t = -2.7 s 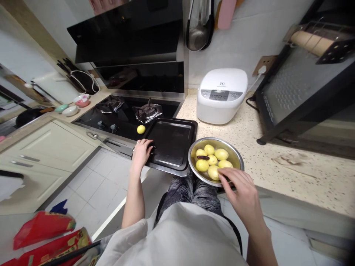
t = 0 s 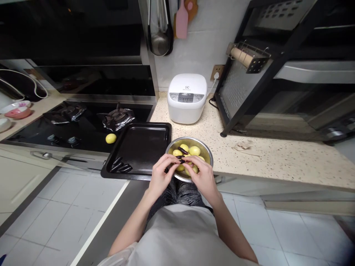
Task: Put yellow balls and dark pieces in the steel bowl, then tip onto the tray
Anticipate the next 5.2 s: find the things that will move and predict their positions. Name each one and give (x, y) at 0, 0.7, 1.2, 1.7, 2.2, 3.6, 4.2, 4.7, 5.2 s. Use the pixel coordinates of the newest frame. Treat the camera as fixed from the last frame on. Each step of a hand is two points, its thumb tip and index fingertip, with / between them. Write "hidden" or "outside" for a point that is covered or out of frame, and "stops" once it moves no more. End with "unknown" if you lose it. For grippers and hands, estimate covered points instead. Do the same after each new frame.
dark oblong piece: (181, 160) (190, 151) stops
dark oblong piece: hidden hidden hidden hidden (120, 154) (196, 156) stops
dark oblong piece: hidden hidden hidden hidden hidden hidden hidden (121, 161) (154, 161)
left hand: (178, 163)/(181, 165) (173, 161)/(177, 161) (139, 152)/(143, 149) (116, 163)/(121, 157) (121, 154)/(126, 150) (160, 157)/(165, 150) (115, 167)/(123, 162) (116, 165)/(124, 158) (139, 155)/(144, 145)
right hand: (185, 163)/(180, 161) (194, 148)/(188, 150) (192, 148)/(187, 147) (194, 154)/(190, 153) (198, 156)/(194, 156) (200, 156)/(198, 155) (200, 157)/(198, 155) (203, 158)/(201, 156) (201, 161)/(197, 160)

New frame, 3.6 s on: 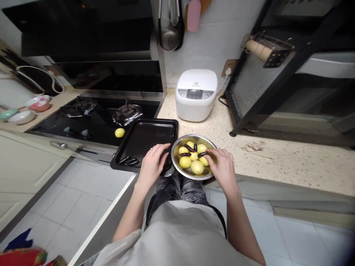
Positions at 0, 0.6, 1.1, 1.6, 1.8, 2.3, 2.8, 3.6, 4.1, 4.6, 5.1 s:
dark oblong piece: hidden hidden (128, 155) (160, 157) (178, 158) (199, 159) stops
dark oblong piece: hidden hidden hidden hidden hidden hidden hidden (172, 134) (184, 148) (192, 160) (192, 161)
left hand: (167, 153)/(172, 146) (123, 160)/(131, 155) (124, 158)/(131, 152) (146, 150)/(151, 140) (178, 160)/(183, 151) (185, 164)/(191, 155) (176, 158)/(180, 148) (172, 138)/(175, 132) (182, 151)/(188, 144) (189, 166)/(197, 160) (181, 163)/(187, 153)
right hand: (207, 154)/(205, 153) (207, 155)/(205, 153) (210, 157)/(207, 155) (208, 159)/(204, 158) (197, 164)/(192, 160) (205, 162)/(204, 162) (206, 163)/(206, 164) (212, 164)/(211, 165) stops

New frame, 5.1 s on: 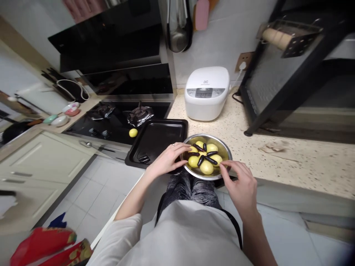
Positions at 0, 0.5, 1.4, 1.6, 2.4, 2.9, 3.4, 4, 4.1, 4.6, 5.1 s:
dark oblong piece: (143, 157) (142, 157) (155, 149) (181, 153) (210, 145) (206, 151) (207, 150) (208, 150) (208, 150) (208, 150) hidden
dark oblong piece: (145, 160) (144, 160) (154, 151) (177, 155) (183, 152) (185, 151) (196, 149) stops
left hand: (188, 162)/(194, 152) (145, 161)/(144, 156) (158, 151)/(160, 149) (184, 156)/(185, 154) (186, 153)/(186, 151) (188, 152)/(188, 152) (196, 151)/(200, 148) (191, 149)/(194, 148) (184, 149)/(188, 148) (176, 175)/(176, 160) (171, 175)/(176, 169)
right hand: (221, 165)/(219, 166) (215, 164)/(214, 166) (216, 164)/(214, 166) (209, 166)/(207, 166) (216, 148)/(208, 145) (214, 151)/(202, 149) (219, 154)/(209, 151) (225, 160)/(217, 157) (228, 161)/(220, 159) (227, 167)/(221, 164) (212, 164)/(202, 150)

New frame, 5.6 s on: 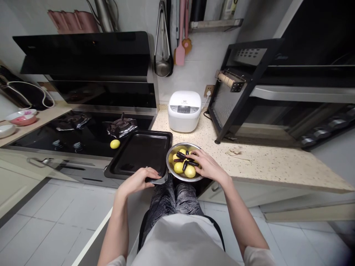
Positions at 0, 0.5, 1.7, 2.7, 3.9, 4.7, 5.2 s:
left hand: (158, 186)/(162, 181) (156, 179)/(159, 167) (187, 171)/(190, 159) (147, 159)/(154, 152) (172, 163)/(174, 159) (146, 161)/(147, 160) (149, 164)/(151, 160)
right hand: (196, 166)/(185, 157) (193, 164)/(185, 159) (162, 149)/(156, 149) (186, 156)/(180, 152) (179, 164)/(176, 157) (160, 159)/(157, 158) (163, 154)/(155, 152)

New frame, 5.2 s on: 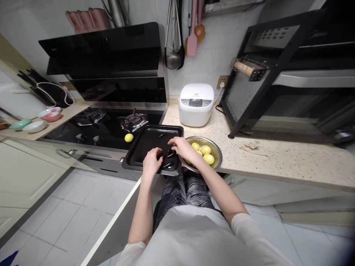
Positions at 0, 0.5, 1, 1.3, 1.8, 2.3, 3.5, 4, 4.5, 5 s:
steel bowl: (201, 154) (199, 154) (196, 146) (167, 137) (148, 137) (147, 136) (145, 133) (151, 129) (167, 121) (204, 151)
yellow ball: (191, 161) (191, 161) (187, 151) (164, 145) hidden hidden (138, 147) (138, 148) stops
yellow ball: (188, 150) (188, 150) (185, 142) (160, 137) (146, 139) (144, 137) (136, 139) stops
yellow ball: (195, 146) (195, 146) (192, 137) (162, 130) (144, 132) (145, 129) (149, 136) (169, 140) stops
yellow ball: (205, 150) (205, 150) (202, 139) (170, 128) (149, 128) (151, 133) (150, 143) stops
yellow ball: (209, 159) (209, 159) (205, 148) (175, 135) (156, 134) (156, 141) (155, 145) (157, 146) stops
yellow ball: (202, 165) (202, 165) (197, 155) (171, 145) (156, 144) (149, 143) (145, 149) (150, 153) (149, 153) (154, 153)
small yellow ball: (199, 153) (199, 153) (194, 145) (167, 136) (151, 137) hidden (143, 141) stops
left hand: (161, 157)/(163, 153) (172, 151)/(176, 145) (164, 146)/(163, 138) (161, 143)/(152, 134) (162, 147)/(140, 133) (163, 144)/(137, 131) (160, 149)/(139, 137) (160, 149)/(142, 138) (159, 151)/(142, 138) (159, 153)/(160, 141)
right hand: (174, 148)/(167, 145) (217, 153)/(220, 150) (212, 146)/(209, 150) (180, 131)/(179, 132) (159, 132)/(159, 123) (157, 132)/(154, 119) (158, 138)/(149, 126) (162, 135)/(155, 123) (179, 122)/(179, 114) (219, 153)/(219, 157)

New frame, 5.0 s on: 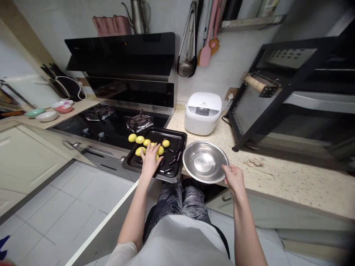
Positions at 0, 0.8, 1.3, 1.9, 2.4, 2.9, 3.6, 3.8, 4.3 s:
steel bowl: (206, 161) (199, 165) stops
yellow ball: (160, 150) (163, 150) (200, 170) (203, 162) (202, 162) (202, 160) stops
yellow ball: (156, 157) (160, 157) (160, 157) (160, 157) (160, 157) (160, 157) (158, 159) (158, 158) (198, 167)
left hand: (161, 156)/(162, 145) (164, 154)/(163, 148) (201, 177)/(202, 167) (198, 182)/(199, 169) (199, 182)/(201, 171) (198, 182)/(200, 172) (157, 162)/(162, 157) (158, 161)/(161, 156) (199, 175)/(197, 163)
right hand: (222, 165)/(221, 169) (220, 162)/(218, 164) (195, 175)/(198, 160) (200, 165)/(202, 159) (201, 168)/(198, 158) (202, 163)/(201, 154) (208, 163)/(206, 156) (211, 165)/(208, 160) (196, 176)/(193, 160)

